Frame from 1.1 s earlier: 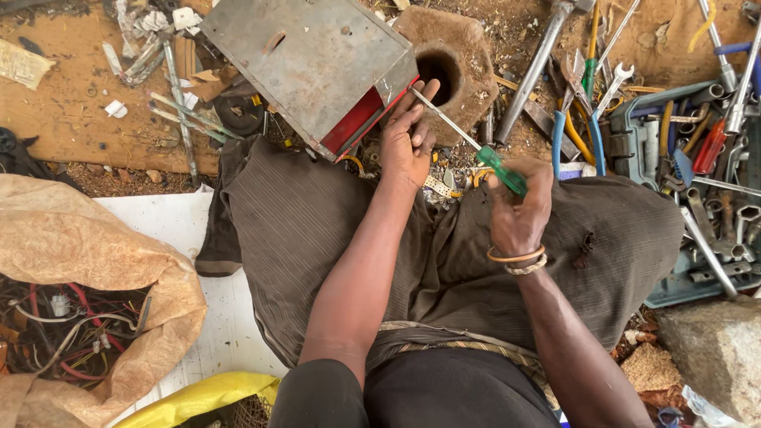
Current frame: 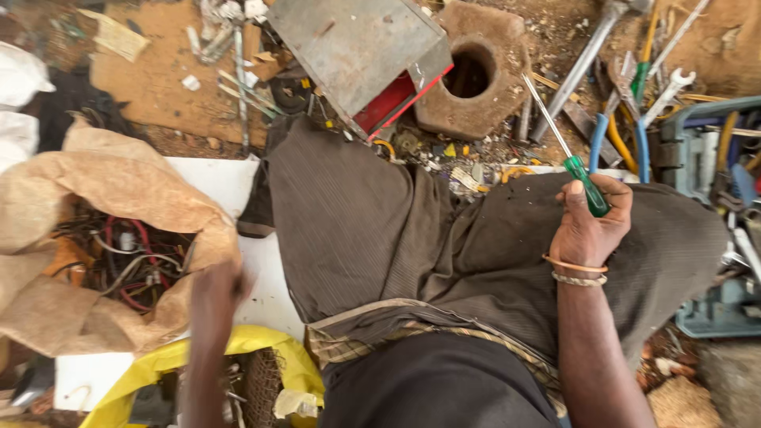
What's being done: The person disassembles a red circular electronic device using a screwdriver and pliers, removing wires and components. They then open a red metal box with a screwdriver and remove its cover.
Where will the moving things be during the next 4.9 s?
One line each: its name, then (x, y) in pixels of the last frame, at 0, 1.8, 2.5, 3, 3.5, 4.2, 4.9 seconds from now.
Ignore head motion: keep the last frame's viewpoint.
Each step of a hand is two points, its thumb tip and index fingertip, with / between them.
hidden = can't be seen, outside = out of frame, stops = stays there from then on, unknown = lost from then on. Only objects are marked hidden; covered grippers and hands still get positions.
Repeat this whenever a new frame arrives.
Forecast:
green-handled screwdriver: (567, 152) (439, 82) outside outside (737, 155) (714, 161) (709, 167)
grey metal box with electronics: (359, 57) outside (368, 33) (398, 48) (372, 20) stops
red metal cover: (392, 101) (372, 72) (614, 88) (667, 109) (613, 90) (583, 94) (576, 106)
left hand: (230, 273)/(227, 291) outside (272, 33)/(276, 29) (332, 82)/(321, 85) (467, 99)/(478, 54) (468, 126)/(459, 83) (502, 90)/(494, 30)
right hand: (577, 184)/(597, 179) (389, 101)/(405, 96) (680, 118)/(689, 104) (740, 166)/(758, 159) (663, 152)/(679, 139) (645, 149)/(654, 149) (636, 154)/(650, 149)

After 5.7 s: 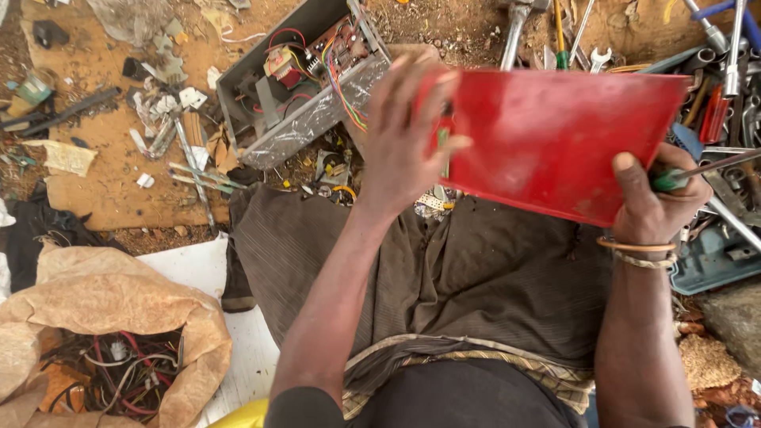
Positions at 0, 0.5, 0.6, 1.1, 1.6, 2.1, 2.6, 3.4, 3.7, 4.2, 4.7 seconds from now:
green-handled screwdriver: (704, 169) (599, 180) (523, 174) (406, 121) (390, 125) (401, 194) (440, 203) (381, 163) stops
red metal cover: (553, 140) (480, 49) (469, 48) (468, 68) (486, 75) (437, 61) (430, 57) (400, 102) (410, 94) (370, 101) (375, 107)
left hand: (467, 141)/(451, 80) (431, 59)/(411, 32) (413, 61)/(393, 32) (408, 98)/(393, 70) (412, 102)/(404, 85) (398, 84)/(392, 68) (385, 87)/(382, 70) (373, 132)/(371, 129) (372, 124)/(364, 123) (340, 122)/(330, 113) (343, 113)/(330, 107)
right hand: (621, 159)/(635, 149) (616, 173)/(655, 133) (594, 180)/(616, 145) (494, 101)/(517, 76) (489, 120)/(510, 108) (507, 172)/(522, 167) (513, 192)/(521, 182) (454, 141)/(450, 155) (459, 147)/(467, 162) (463, 152)/(472, 121) (479, 156)/(460, 129)

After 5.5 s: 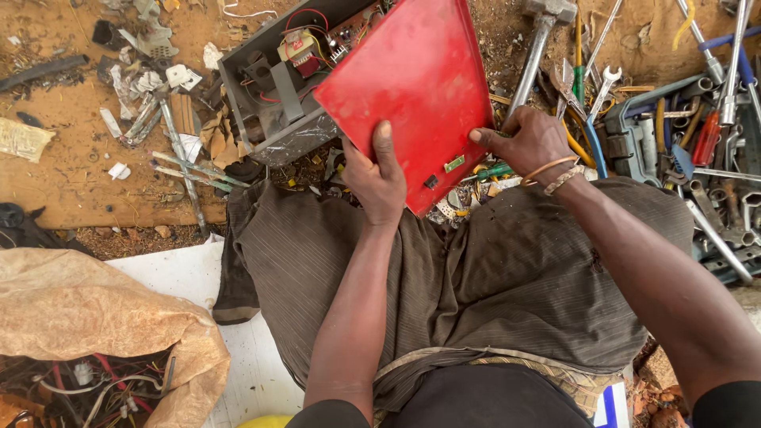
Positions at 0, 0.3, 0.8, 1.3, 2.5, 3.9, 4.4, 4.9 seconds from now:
red metal cover: (413, 95) (438, 96) (450, 96) (510, 98) (445, 97) (453, 205) hidden hidden
left hand: (383, 128)/(372, 122) (413, 141)/(404, 147) (425, 145)/(418, 145) (455, 156)/(448, 152) (421, 135)/(405, 130) (370, 220)/(393, 226) (365, 203)/(388, 206) (379, 172)/(397, 181)
right hand: (472, 142)/(514, 145) (474, 139)/(511, 148) (487, 129)/(492, 146) (518, 125)/(508, 119) (445, 182)/(473, 166) (533, 204)/(521, 195) (546, 121)/(531, 153) (202, 33)/outside

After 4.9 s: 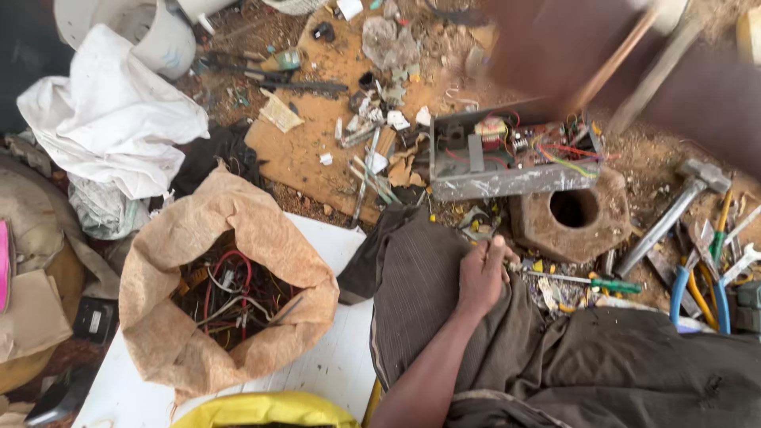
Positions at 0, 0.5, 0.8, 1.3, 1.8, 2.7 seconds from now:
grey metal box with electronics: (514, 152) (514, 152) (514, 152) (509, 144) (555, 178) (588, 194)
left hand: (499, 241)/(508, 256) (476, 233)/(484, 242) (408, 169)/(394, 173) (426, 169)/(441, 176) (471, 178)/(476, 174) (488, 183)/(495, 176)
right hand: (522, 92)/(495, 26) (572, 322)/(567, 308) (590, 331)/(589, 321) (588, 158)/(586, 170) (615, 251)/(614, 245) (573, 241)/(585, 230)

